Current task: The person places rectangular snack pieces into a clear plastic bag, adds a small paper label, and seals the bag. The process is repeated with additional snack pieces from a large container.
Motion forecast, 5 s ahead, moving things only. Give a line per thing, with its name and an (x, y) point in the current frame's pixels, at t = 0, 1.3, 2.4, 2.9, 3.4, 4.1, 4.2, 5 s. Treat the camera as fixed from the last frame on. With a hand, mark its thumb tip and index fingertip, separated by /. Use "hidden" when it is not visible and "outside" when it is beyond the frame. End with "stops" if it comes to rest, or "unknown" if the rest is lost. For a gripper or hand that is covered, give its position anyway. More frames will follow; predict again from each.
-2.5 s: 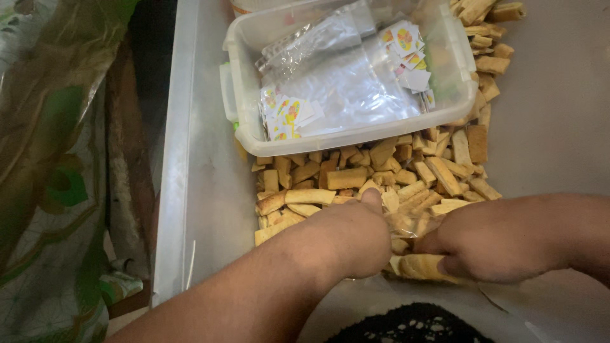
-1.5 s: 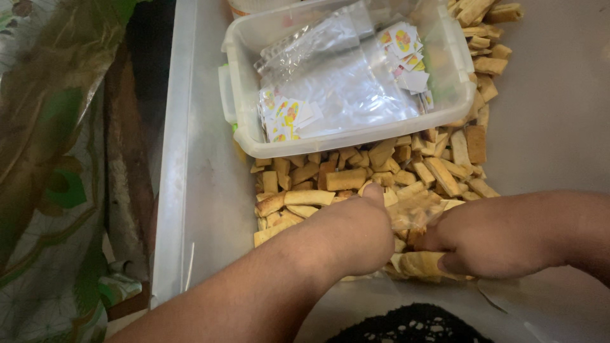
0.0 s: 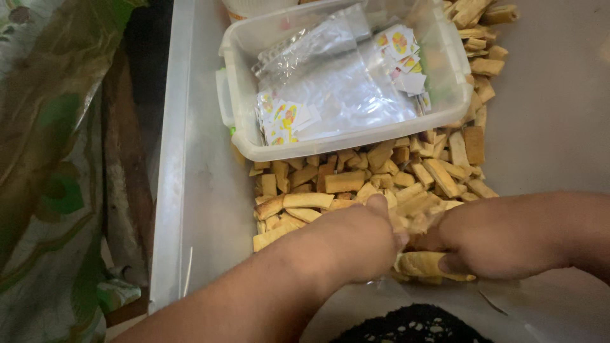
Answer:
clear plastic bag: (408, 221) (419, 214) (404, 206) (394, 225) (371, 200) (381, 196) (382, 197) (371, 190)
bunch of rectangular snack pieces: (426, 264) (427, 260) (428, 262) (465, 203) (466, 196) (464, 179) (479, 174) (404, 208)
left hand: (403, 237)/(373, 218) (377, 233)/(377, 204) (414, 210)/(375, 206) (357, 174)/(373, 190) (318, 163)/(362, 185) (364, 195)/(382, 193) (364, 196)/(380, 195) (369, 180)/(385, 180)
right hand: (444, 271)/(409, 253) (452, 274)/(432, 266) (454, 267)/(437, 259) (482, 198)/(464, 205) (492, 192)/(465, 193) (491, 193)/(476, 188) (504, 183)/(487, 178) (410, 224)/(391, 186)

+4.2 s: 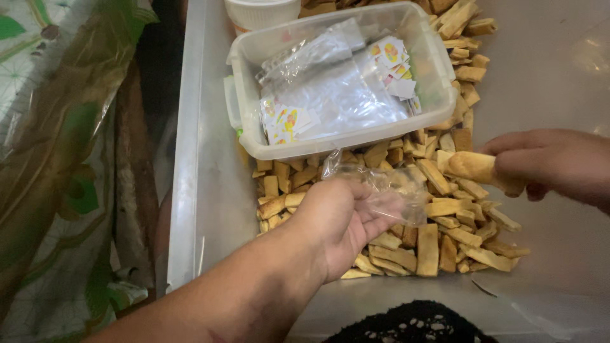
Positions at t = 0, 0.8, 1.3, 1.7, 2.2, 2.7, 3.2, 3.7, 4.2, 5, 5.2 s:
clear plastic bag: (381, 189) (371, 182) (367, 174) (364, 171) (379, 171) (426, 182) (426, 208) (439, 189) (432, 189) (446, 178) (448, 181)
bunch of rectangular snack pieces: (475, 167) (402, 197) (390, 183) (370, 179) (371, 165) (417, 183) (399, 221) (403, 206) (400, 208) (411, 197) (414, 197)
left hand: (364, 188)/(380, 188) (368, 172)/(384, 172) (384, 163)/(403, 162) (370, 158)/(376, 152) (426, 164)/(439, 173) (340, 132)/(388, 156) (392, 181)/(397, 191) (384, 166)/(402, 170) (382, 168)/(388, 168) (401, 175)/(409, 170) (404, 172)/(397, 163)
right hand: (497, 173)/(483, 170) (407, 211)/(389, 177) (392, 213)/(387, 168) (393, 220)/(389, 164) (406, 190)/(390, 157) (459, 203)/(430, 163) (449, 240)/(392, 198) (476, 180)/(441, 170) (437, 190)/(409, 171) (439, 174)/(428, 170) (448, 179)/(431, 172)

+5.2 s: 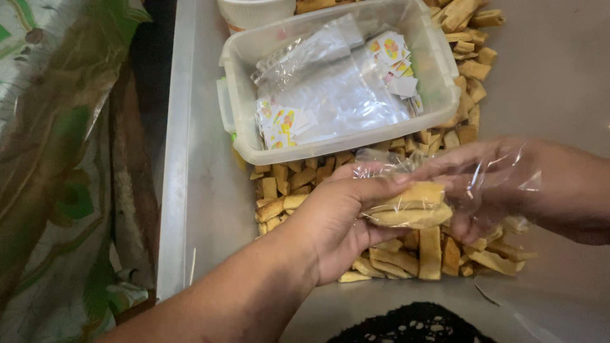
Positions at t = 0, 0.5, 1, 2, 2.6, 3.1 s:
clear plastic bag: (443, 189) (447, 184) (444, 188) (431, 227) (442, 196) (434, 213)
bunch of rectangular snack pieces: (408, 205) (409, 202) (401, 199) (391, 245) (404, 204) (396, 230)
left hand: (396, 180)/(391, 170) (404, 185)/(400, 174) (389, 168)/(405, 176) (386, 176)/(385, 178) (390, 167)/(415, 173) (394, 185)/(410, 195)
right hand: (443, 186)/(426, 178) (446, 186)/(436, 176) (447, 216)/(419, 164) (424, 257)/(391, 204) (450, 186)/(428, 174) (444, 216)/(436, 218)

